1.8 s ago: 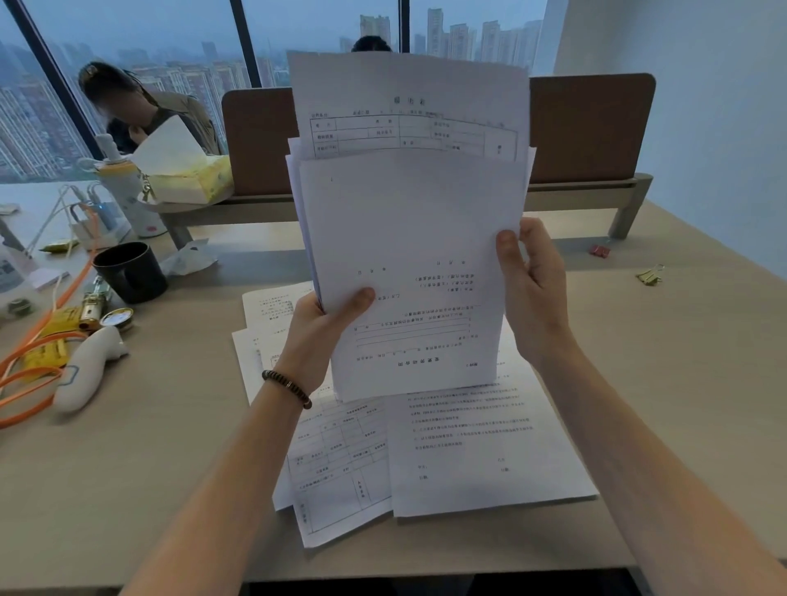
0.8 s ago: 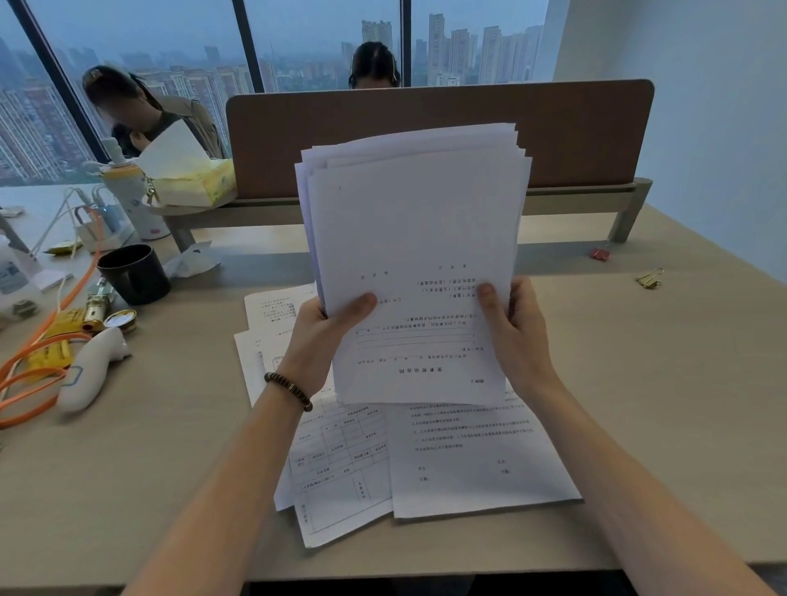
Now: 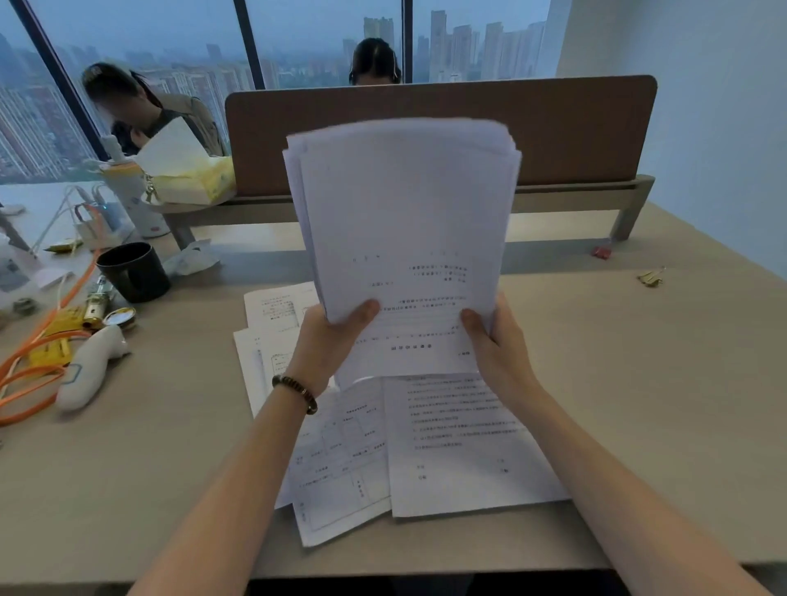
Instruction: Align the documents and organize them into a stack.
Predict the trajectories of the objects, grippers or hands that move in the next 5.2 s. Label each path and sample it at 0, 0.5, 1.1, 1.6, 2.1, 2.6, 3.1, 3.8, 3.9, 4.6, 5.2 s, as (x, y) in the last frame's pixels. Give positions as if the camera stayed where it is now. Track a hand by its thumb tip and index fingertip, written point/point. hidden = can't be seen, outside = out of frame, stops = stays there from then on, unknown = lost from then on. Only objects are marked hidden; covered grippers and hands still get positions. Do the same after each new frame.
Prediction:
stack of white documents: (403, 252) (353, 334) (370, 340) (349, 351) (348, 352) (339, 354) (330, 358) (347, 376) (347, 391) (407, 335) (404, 264)
bunch of printed text pages: (467, 430) (467, 430) (496, 404) (486, 394) (479, 301) (436, 321) (410, 334) (422, 277) (408, 265) (410, 319) hidden
left hand: (375, 300)/(366, 295) (319, 334)/(317, 345) (337, 335)/(334, 347) (315, 351)/(314, 358) (317, 351)/(313, 360) (316, 351)/(312, 359) (317, 353)/(312, 361) (321, 348)/(317, 356) (319, 349)/(319, 354) (361, 347)/(366, 334) (362, 314)/(365, 295)
right hand: (466, 310)/(464, 292) (467, 337)/(499, 340) (498, 366)/(513, 325) (492, 347)/(492, 338) (528, 193)/(513, 193) (492, 304)/(492, 317) (462, 332)/(467, 316) (486, 243)/(488, 215) (494, 228)/(490, 205) (469, 321)/(464, 322) (472, 278)/(474, 254)

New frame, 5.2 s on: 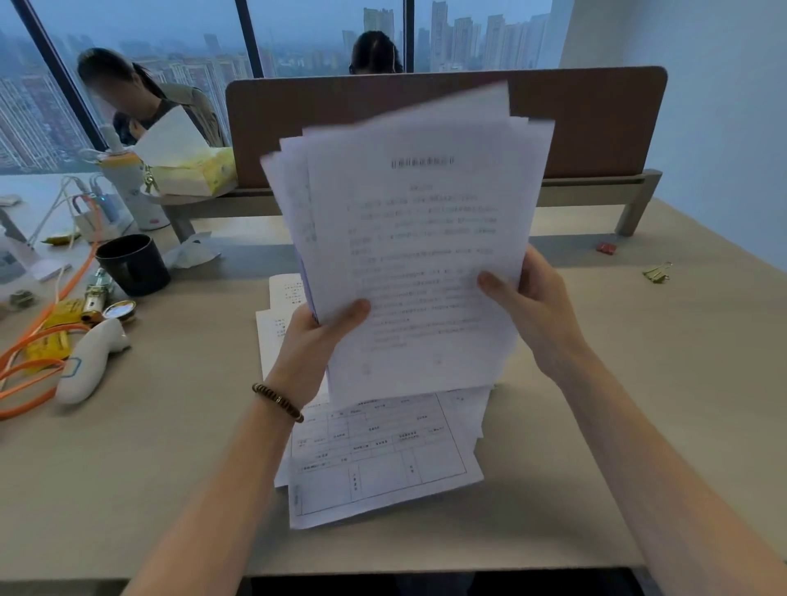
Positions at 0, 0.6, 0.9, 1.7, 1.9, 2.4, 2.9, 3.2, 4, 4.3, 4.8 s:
stack of white documents: (412, 258) (416, 241) (408, 252) (338, 352) (329, 345) (335, 348) (329, 346) (334, 344) (336, 345) (343, 345) (329, 331)
bunch of printed table forms: (381, 449) (381, 449) (381, 449) (384, 460) (404, 428) (436, 349) (444, 341) (448, 329) (462, 314) (459, 269) (456, 239)
left hand: (369, 309)/(371, 290) (372, 295)/(371, 281) (371, 307)/(367, 295) (304, 355)/(308, 364) (293, 348)/(298, 352) (299, 350)/(302, 356) (294, 349)/(295, 353) (299, 347)/(300, 354) (304, 347)/(304, 353) (310, 340)/(312, 350) (309, 331)/(314, 337)
right hand: (481, 272)/(484, 248) (477, 293)/(488, 274) (469, 318)/(466, 291) (418, 373)/(428, 326) (440, 347)/(462, 290) (454, 334)/(455, 314) (477, 326)/(474, 316) (478, 326)/(476, 310) (477, 308)/(483, 298) (471, 251)/(476, 256) (507, 244)/(504, 244)

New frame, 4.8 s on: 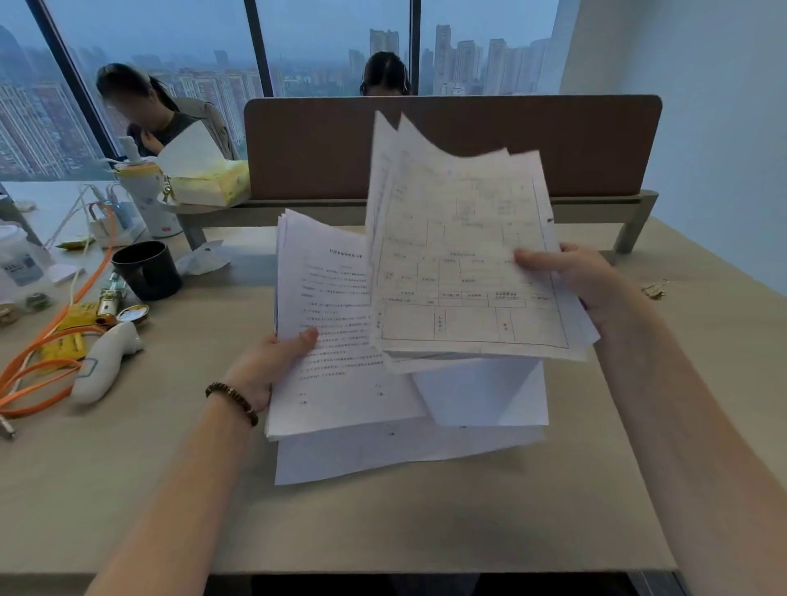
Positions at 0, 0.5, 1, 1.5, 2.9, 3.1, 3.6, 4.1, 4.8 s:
stack of white documents: (338, 338) (349, 329) (336, 351) (361, 352) (413, 324) (420, 265) (423, 268) (429, 279) (429, 242)
bunch of printed table forms: (467, 252) (483, 241) (463, 271) (453, 314) (430, 310) hidden hidden hidden hidden
left hand: (320, 337)/(324, 343) (325, 335)/(333, 341) (342, 326)/(357, 333) (358, 335)/(362, 329) (374, 343)/(375, 327) (370, 320)/(368, 303) (366, 303)/(367, 280) (376, 287)/(378, 268) (375, 261)/(376, 251)
right hand: (511, 258)/(508, 258) (509, 254)/(498, 249) (507, 282)/(512, 263) (491, 315)/(492, 301) (466, 331)/(465, 310) (470, 304)/(474, 282) (479, 278)/(478, 261) (498, 280)/(470, 259) (474, 269)/(468, 259)

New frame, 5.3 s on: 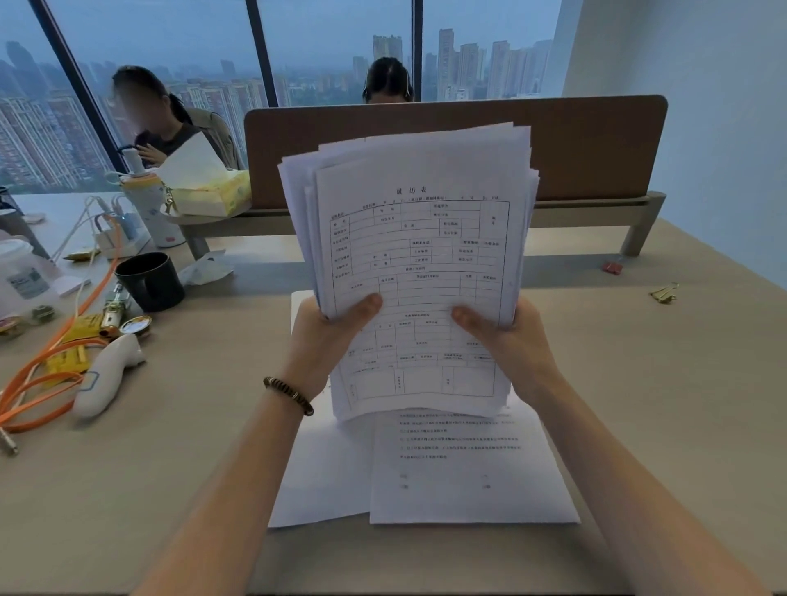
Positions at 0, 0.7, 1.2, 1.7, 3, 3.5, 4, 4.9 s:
stack of white documents: (416, 273) (422, 293) (424, 273) (410, 289) (354, 370) (324, 361) (345, 367) (349, 361)
printed text sheet: (467, 461) (467, 461) (467, 461) (467, 461) (464, 442) (461, 393) (448, 435) (451, 355)
white sheet with sparse writing: (327, 467) (327, 467) (327, 467) (327, 467) (327, 467) (327, 467) (327, 467) (451, 443)
left hand: (378, 301)/(374, 286) (378, 316)/(376, 295) (375, 299)/(367, 301) (362, 296)/(362, 303) (316, 362)/(316, 368) (286, 359)/(289, 357) (306, 365)/(309, 365) (311, 357)/(318, 356)
right hand: (453, 308)/(461, 289) (489, 268)/(496, 259) (472, 281)/(500, 267) (451, 302)/(475, 297) (478, 380)/(489, 337) (493, 348)/(502, 344) (457, 347)/(461, 345) (482, 315)/(475, 315)

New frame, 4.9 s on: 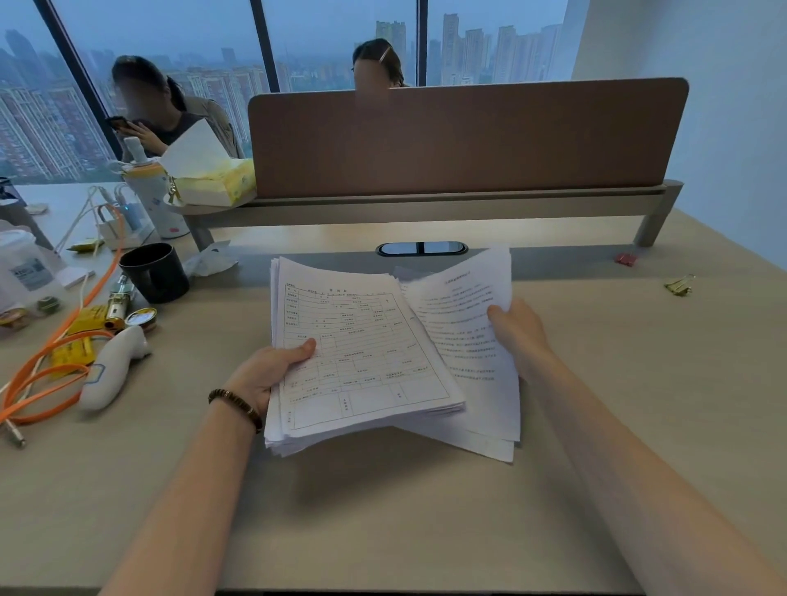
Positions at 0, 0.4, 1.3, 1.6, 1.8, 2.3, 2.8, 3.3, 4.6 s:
stack of white documents: (357, 354) (364, 357) (376, 359) (384, 360) (397, 353) (420, 299) (427, 260) (427, 272) (430, 289)
printed text sheet: (467, 350) (469, 365) (481, 376) (483, 365) (491, 358) hidden hidden hidden hidden
white sheet with sparse writing: (473, 445) (471, 441) (493, 450) (492, 449) (500, 447) hidden hidden hidden hidden
left hand: (319, 350)/(325, 349) (329, 352)/(336, 351) (338, 351)/(346, 350) (343, 348)/(352, 348) (351, 343)/(356, 341) (375, 308)/(357, 282) (381, 303)/(368, 282) (383, 330)/(384, 310) (391, 344)/(390, 317)
right hand: (494, 308)/(486, 308) (469, 335)/(489, 314) (464, 336)/(470, 316) (467, 322)/(467, 317) (475, 310)/(471, 303) (476, 295)/(478, 270) (493, 282)/(511, 256) (490, 282)/(506, 261) (499, 231)/(514, 195)

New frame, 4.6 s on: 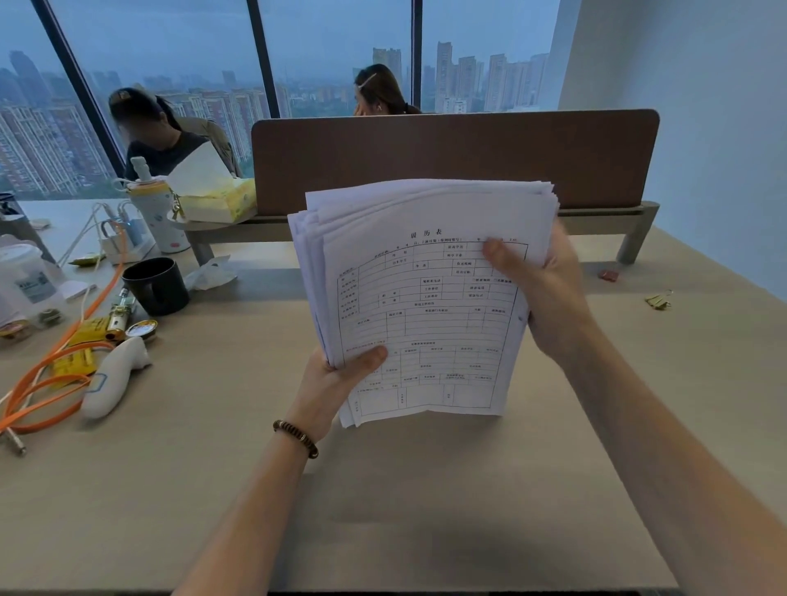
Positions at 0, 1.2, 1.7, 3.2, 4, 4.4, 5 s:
stack of white documents: (421, 301) (426, 338) (460, 304) (424, 315) (433, 311) (453, 304) (449, 285)
left hand: (384, 353)/(383, 327) (351, 313)/(395, 325) (421, 339)/(421, 324) (360, 330)/(362, 317) (396, 335)/(395, 325) (339, 292)/(383, 309) (407, 295)/(404, 286)
right hand: (482, 248)/(496, 215) (471, 339)/(463, 333) (485, 326)/(483, 322) (500, 338)/(506, 318) (504, 306)/(488, 305) (512, 304)/(517, 294) (503, 291)/(507, 277)

